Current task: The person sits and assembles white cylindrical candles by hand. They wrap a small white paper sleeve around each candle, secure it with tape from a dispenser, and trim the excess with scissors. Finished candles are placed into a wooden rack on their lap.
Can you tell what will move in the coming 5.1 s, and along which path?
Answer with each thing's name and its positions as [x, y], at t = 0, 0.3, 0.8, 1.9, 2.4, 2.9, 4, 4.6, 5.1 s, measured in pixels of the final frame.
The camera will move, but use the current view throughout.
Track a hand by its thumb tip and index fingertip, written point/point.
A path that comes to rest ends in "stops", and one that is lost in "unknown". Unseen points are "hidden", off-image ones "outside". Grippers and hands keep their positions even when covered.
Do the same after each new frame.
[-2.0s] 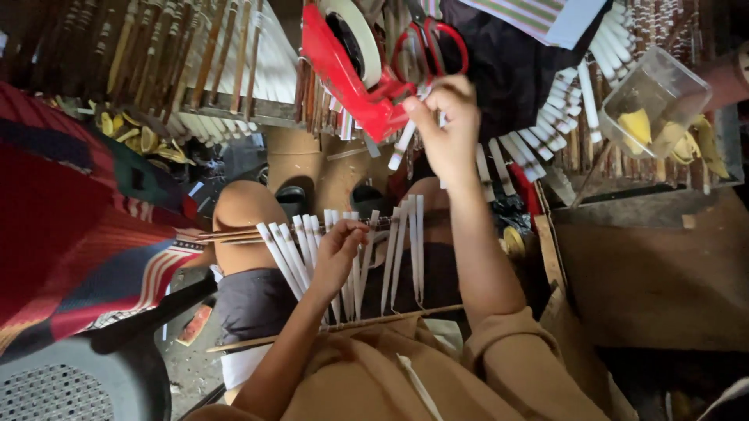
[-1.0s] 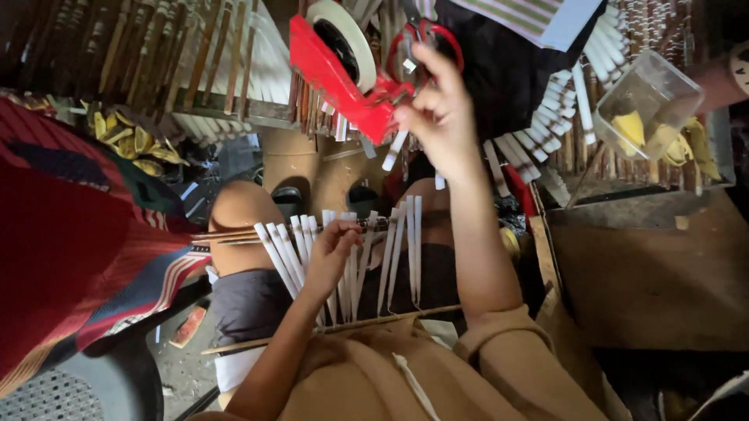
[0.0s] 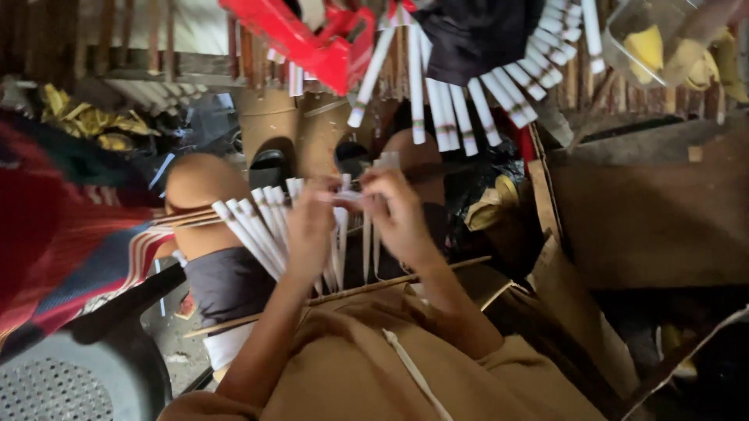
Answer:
red tape dispenser: [310, 33] [310, 33] [310, 33] [310, 33] [310, 33] [310, 33] [310, 33] [310, 33] outside
light wooden stick with white candles: [316, 249] [310, 241] [315, 239] [313, 246] [312, 242] [314, 239] [317, 234] [313, 239] [320, 250]
small white paper sleeve: [348, 195] [417, 182] [390, 179] hidden hidden hidden hidden hidden hidden
small white paper sleeve: hidden hidden hidden hidden [318, 186] [429, 178] [392, 188] hidden hidden
left hand: [321, 187]/[338, 178] [373, 217]/[365, 176] [382, 211]/[383, 186] [360, 198]/[358, 187] [293, 184]/[318, 171] [386, 210]/[385, 165] [406, 203]/[397, 187] [383, 232]/[389, 206] [344, 85]/[276, 9]
right hand: [358, 196]/[363, 193] [421, 189]/[424, 189] [386, 186]/[396, 176] [335, 229]/[361, 140] [329, 216]/[329, 161] [430, 175]/[427, 175] [398, 192]/[402, 187] [344, 235]/[346, 161] [303, 67]/[336, 25]

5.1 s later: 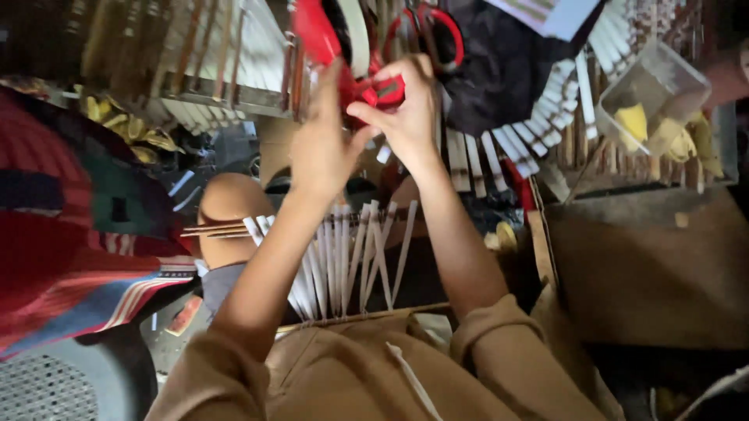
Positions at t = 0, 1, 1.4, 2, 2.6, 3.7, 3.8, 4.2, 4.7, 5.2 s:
light wooden stick with white candles: [334, 269] [334, 269] [334, 269] [326, 260] [327, 260] [320, 234] [304, 220] [303, 178] outside outside
small white paper sleeve: hidden hidden [352, 197] [437, 222] [413, 232] hidden hidden hidden hidden hidden
left hand: [380, 125]/[334, 62] [311, 139]/[326, 97] [338, 168]/[359, 164] [409, 246]/[420, 208] [426, 246]/[417, 227] [198, 282]/[210, 269] [211, 248]/[182, 196] [233, 168]/[255, 162] [236, 24]/outside [215, 26]/outside
right hand: [349, 108]/[382, 78] [333, 180]/[343, 189] [355, 204]/[357, 182] [447, 228]/[448, 222] [417, 233]/[422, 226] [424, 292]/[425, 298] [432, 262]/[435, 274] [335, 186]/[308, 181] outside outside

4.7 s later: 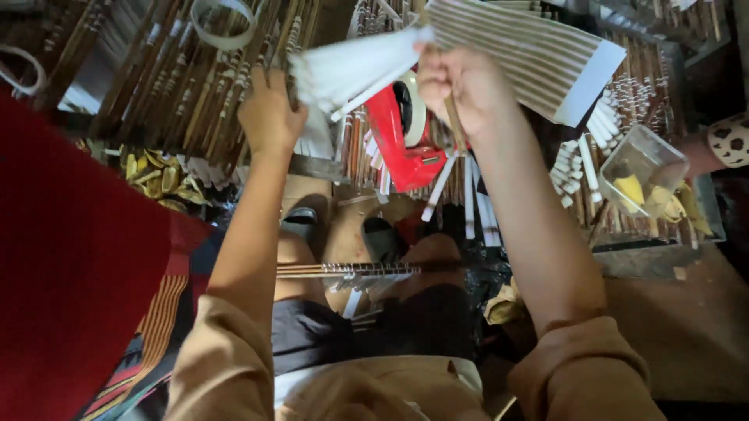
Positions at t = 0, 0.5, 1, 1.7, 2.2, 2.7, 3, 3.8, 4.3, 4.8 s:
red tape dispenser: [403, 131] [403, 131] [403, 131] [403, 131] [403, 131] [403, 131] [402, 130] [408, 128] [416, 156] [416, 156]
light wooden stick with white candles: [380, 64] [325, 84] [306, 94] hidden hidden hidden hidden hidden hidden hidden
dark wooden stick with white candles: [363, 270] [363, 270] [363, 270] [367, 277] [385, 280] [388, 312] [396, 311] stops
gold-striped paper sleeve: hidden hidden hidden hidden hidden hidden hidden hidden [368, 233] [357, 258]
left hand: [304, 105]/[277, 75] [286, 106]/[260, 79] [268, 91]/[267, 89] [312, 276]/[313, 271] [328, 332]/[326, 320] [342, 295]/[334, 279] [416, 182]/[402, 157] [414, 175]/[405, 152] [358, 196]/[366, 178] [341, 235]/[366, 224]
right hand: [429, 64]/[413, 47] [319, 85]/[324, 68] [290, 103]/[297, 81] [419, 276]/[424, 263] [452, 312]/[457, 307] [460, 246]/[454, 238] [419, 144]/[414, 147] [420, 134]/[445, 93] [399, 240]/[391, 244] [356, 259]/[362, 258]

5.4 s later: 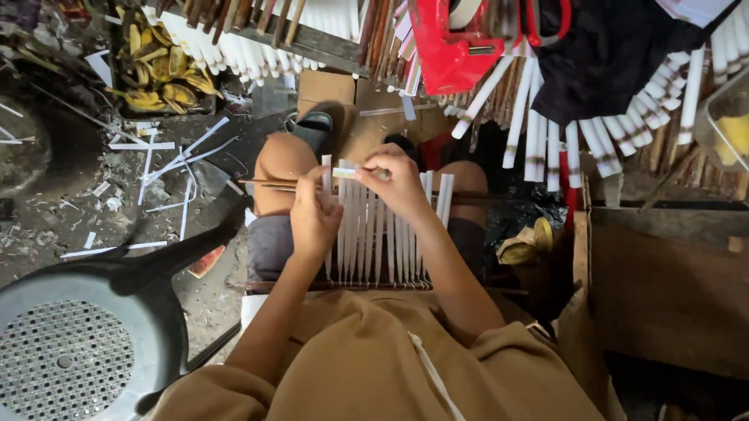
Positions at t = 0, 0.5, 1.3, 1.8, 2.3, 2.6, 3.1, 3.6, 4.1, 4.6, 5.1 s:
red tape dispenser: [454, 37] [454, 37] [454, 37] [454, 37] [454, 37] [454, 37] [454, 37] [454, 37] [454, 37] [454, 37] [452, 13]
gold-striped paper sleeve: [345, 173] [338, 178] [320, 195] [323, 187] [325, 179] stops
gold-striped paper sleeve: hidden hidden hidden [292, 185] [352, 155] [370, 160] [352, 174] [344, 176] [330, 183] [339, 186] [338, 184]
left hand: [335, 204]/[323, 167] [348, 195]/[328, 176] [319, 200]/[335, 193] [273, 172]/[272, 142] [340, 202]/[338, 202] [343, 204]/[334, 162] [353, 191]/[352, 185] [344, 196]/[334, 180] [357, 198]/[344, 179] [342, 201]/[362, 187] [308, 193]/[307, 205]
right hand: [356, 174]/[363, 172] [337, 185]/[347, 176] [288, 228]/[302, 125] [284, 205]/[280, 139] [360, 163]/[353, 153] [374, 160]/[372, 156] [352, 176]/[355, 170] [350, 173]/[347, 166] [337, 183]/[338, 176] [314, 210]/[315, 147] [461, 12]/[467, 49]

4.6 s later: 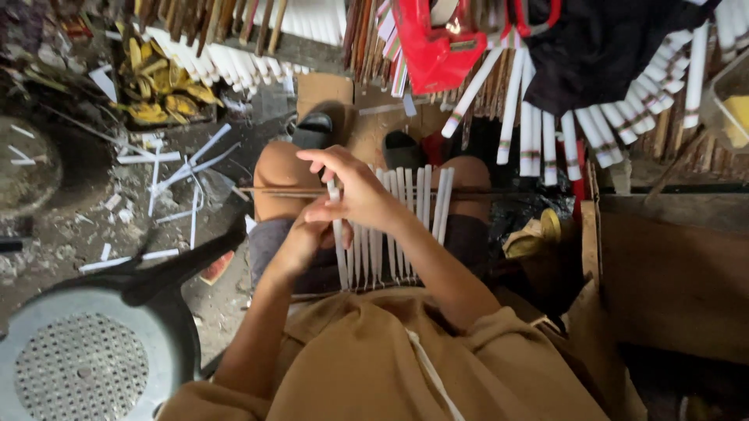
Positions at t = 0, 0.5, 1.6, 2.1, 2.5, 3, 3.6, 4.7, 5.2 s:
red tape dispenser: [438, 35] [429, 11] [435, 29] stops
gold-striped paper sleeve: hidden hidden hidden [321, 198] [376, 163] [365, 176] [340, 189] hidden [341, 180]
left hand: [336, 205]/[356, 190] [305, 198]/[305, 210] [311, 197]/[313, 185] [295, 182]/[308, 160] [361, 211]/[356, 208] [360, 204]/[349, 186] [361, 205]/[350, 189] [283, 185]/[293, 162] [361, 201]/[359, 196]
right hand: [307, 216]/[304, 154] [440, 8]/[450, 45] [431, 115]/[434, 112] [318, 216]/[335, 219] [384, 173]/[385, 180] [372, 178]/[380, 179] [349, 190]/[364, 189] [308, 216]/[298, 157] [382, 166]/[378, 168]

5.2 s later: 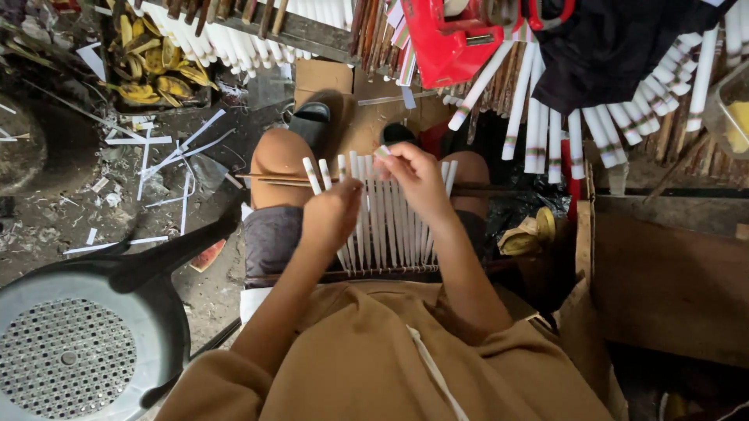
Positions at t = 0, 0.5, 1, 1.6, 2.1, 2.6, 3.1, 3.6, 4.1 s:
red-handled scissors: [536, 11] [536, 11] [536, 11] [536, 11] outside [490, 221] [380, 202] [409, 193] [381, 216]
gold-striped paper sleeve: [383, 152] [376, 162] [363, 173] hidden hidden hidden hidden hidden hidden
white paper strip: hidden hidden hidden hidden hidden hidden [367, 196] [372, 207] [339, 181]
left hand: [360, 193]/[358, 187] [370, 189]/[364, 166] [381, 183]/[369, 169] [351, 197]/[361, 189] [337, 185]/[347, 203] [346, 182]/[374, 171] [368, 201]/[380, 217] [368, 216]/[379, 218] [343, 195]/[350, 218]
right hand: [383, 157]/[380, 159] [386, 166]/[389, 158] [364, 174]/[368, 169] [352, 195]/[359, 145] outside [476, 185]/[474, 173] [378, 214]/[383, 199] [382, 211]/[395, 198] [374, 232]/[384, 216]

